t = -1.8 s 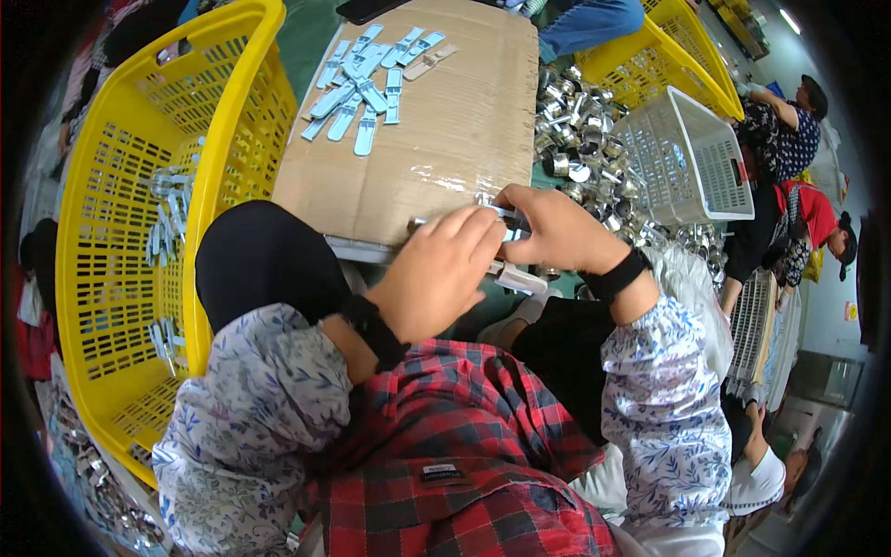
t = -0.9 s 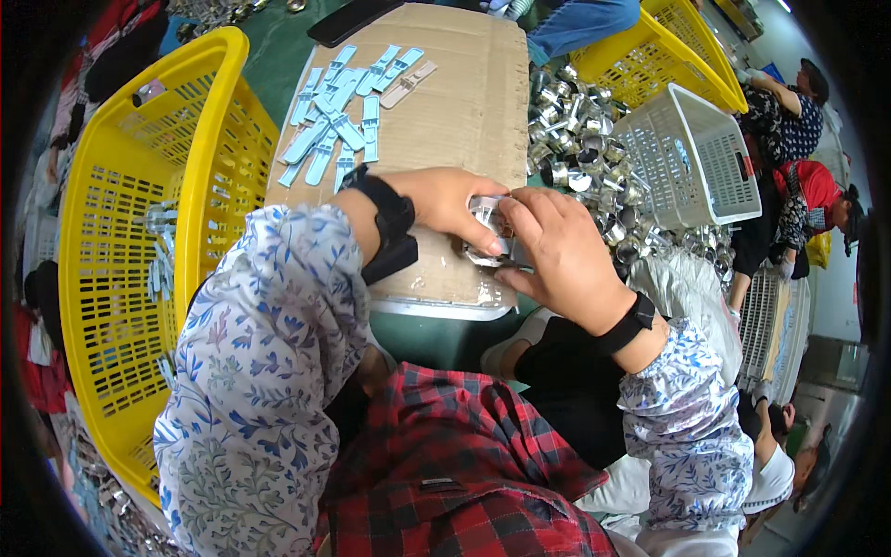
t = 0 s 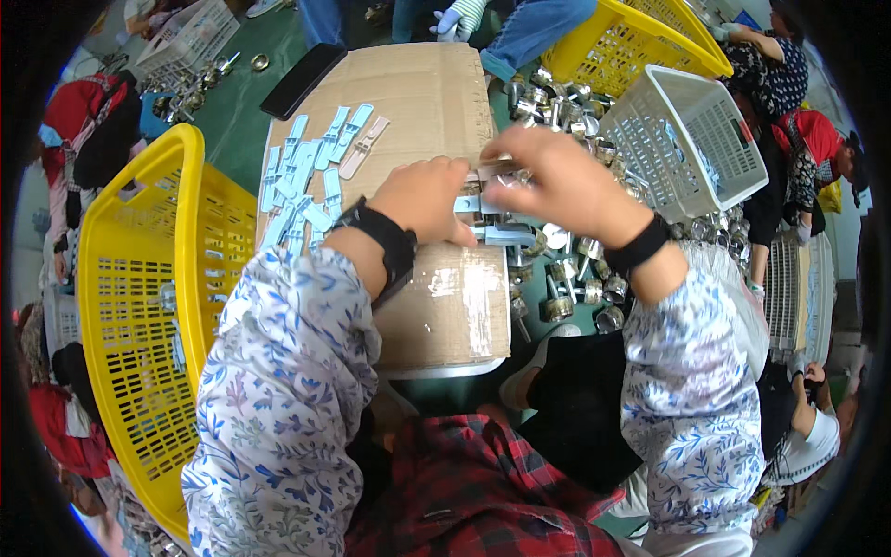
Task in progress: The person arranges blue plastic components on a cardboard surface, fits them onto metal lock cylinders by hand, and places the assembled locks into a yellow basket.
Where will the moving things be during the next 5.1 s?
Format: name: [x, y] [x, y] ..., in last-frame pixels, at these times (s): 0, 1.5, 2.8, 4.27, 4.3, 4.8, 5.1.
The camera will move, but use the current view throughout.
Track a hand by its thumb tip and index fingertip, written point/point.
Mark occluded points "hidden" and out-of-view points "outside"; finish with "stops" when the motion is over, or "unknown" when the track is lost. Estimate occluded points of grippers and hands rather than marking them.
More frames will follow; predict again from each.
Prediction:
metal cylinder with blue and pink plastic tabs: [484, 209] [470, 133] [479, 223] [462, 310] [461, 310] [464, 309] [462, 281]
left hand: [462, 238]/[459, 170] [468, 167]/[468, 101] [478, 249]/[472, 191] [452, 198]/[462, 154] [450, 214]/[464, 160] [454, 369]/[475, 353] [414, 401]/[429, 380]
right hand: [492, 193]/[495, 157] [484, 167]/[478, 108] [488, 247]/[493, 192] [473, 325]/[492, 278] [473, 321]/[493, 275] [470, 310]/[484, 265] [473, 282]/[484, 251]

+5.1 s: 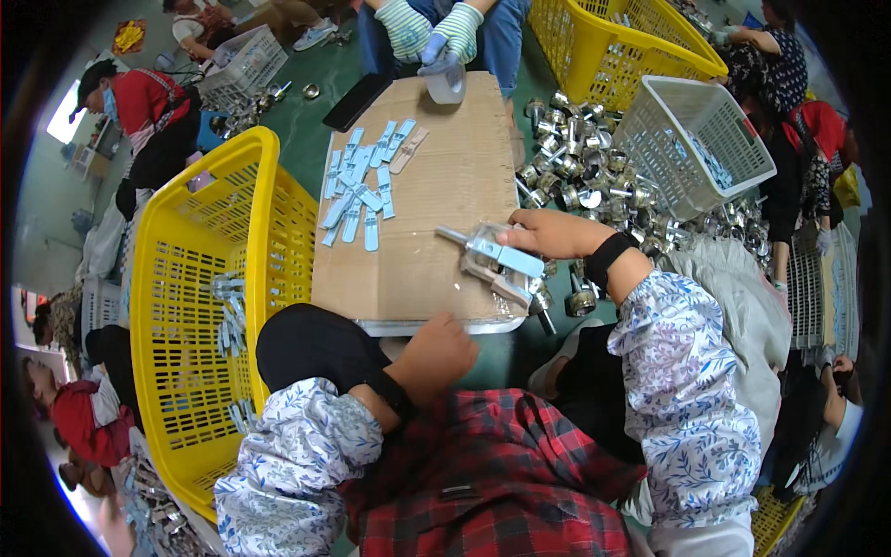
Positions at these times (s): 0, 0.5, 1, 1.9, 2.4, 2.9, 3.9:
metal cylinder with blue and pink plastic tabs: [490, 253] [490, 264] [456, 244] [475, 201] [463, 223] [450, 248] [440, 239]
left hand: [447, 365]/[462, 347] [470, 293]/[479, 218] [434, 307]/[389, 187] [439, 245]/[426, 208] [424, 209]/[439, 188] [426, 218]/[450, 213] [437, 245]/[415, 207]
right hand: [497, 248]/[509, 233] [534, 196]/[497, 256] [442, 319]/[471, 181] [531, 148]/[469, 154] [497, 206]/[471, 259] [470, 214]/[454, 216] [463, 203]/[462, 202]

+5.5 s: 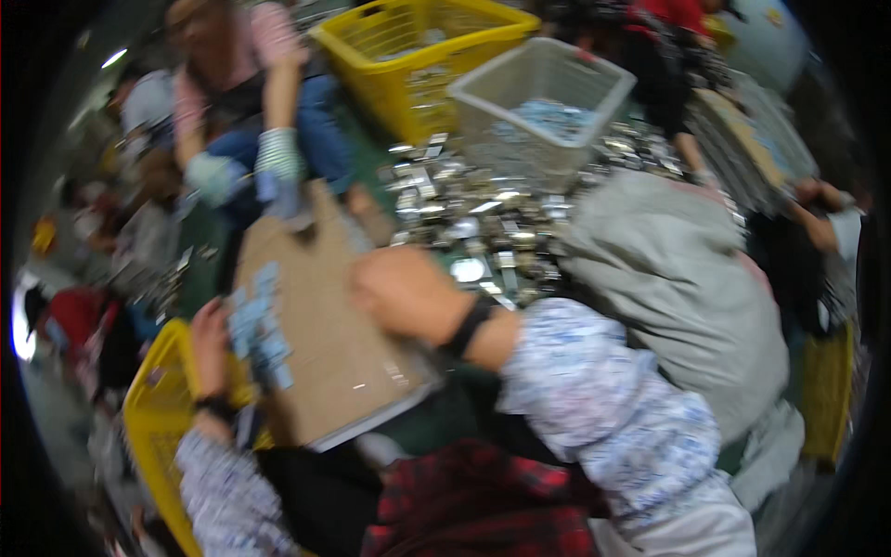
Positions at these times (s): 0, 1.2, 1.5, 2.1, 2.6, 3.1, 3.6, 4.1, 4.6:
left hand: [218, 315]/[216, 302] [280, 248]/[284, 254] [267, 260]/[292, 266] [281, 221]/[295, 229] [316, 284]/[325, 292] [381, 386]/[392, 393] [392, 385]/[402, 389] [401, 381]/[413, 383] [408, 400]/[421, 406]
right hand: [361, 297]/[369, 290] [371, 277]/[384, 268] [372, 284]/[384, 275] [370, 292]/[374, 277] [365, 281]/[374, 270] [351, 376]/[326, 356] [385, 383]/[364, 367] [397, 375]/[371, 359] [396, 381]/[369, 363]

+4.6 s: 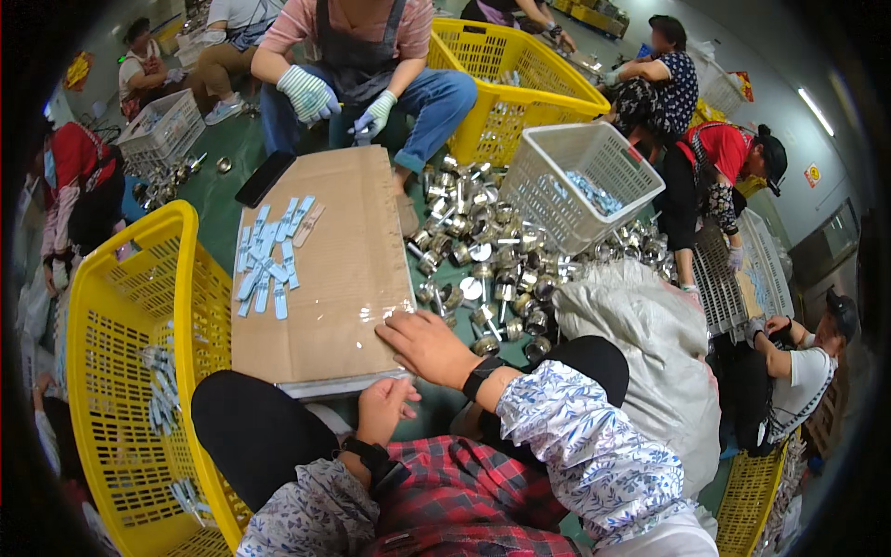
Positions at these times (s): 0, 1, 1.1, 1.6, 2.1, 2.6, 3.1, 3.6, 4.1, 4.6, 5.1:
bunch of light blue plastic tabs: [270, 256] [270, 256] [270, 256] [270, 256] [276, 262] [297, 286] [300, 280] [302, 261] stops
pale pink plastic tab: [308, 224] [308, 224] [308, 224] [308, 224] [308, 224] [265, 292] [265, 292] hidden hidden hidden hidden
light blue plastic tab: hidden hidden hidden hidden hidden hidden hidden [362, 268] [403, 243] [405, 283] [426, 276]
left hand: [401, 378]/[408, 389] [392, 404]/[397, 360] [392, 405]/[396, 360] [408, 401]/[414, 374] [441, 411]/[429, 376] [429, 413]/[421, 373] [421, 415]/[423, 386] [403, 416]/[396, 407] [371, 418]/[377, 393] [385, 424]/[383, 399] [391, 415]/[386, 396]
right hand: [398, 355]/[381, 328] [378, 346]/[364, 322] [377, 348]/[363, 324] [406, 289]/[399, 275] [238, 297]/[226, 265] [268, 261]/[271, 248] [278, 241]/[281, 238] [377, 282]/[376, 264] [412, 262]/[424, 248] [410, 295]/[418, 277] [431, 288]/[434, 270]

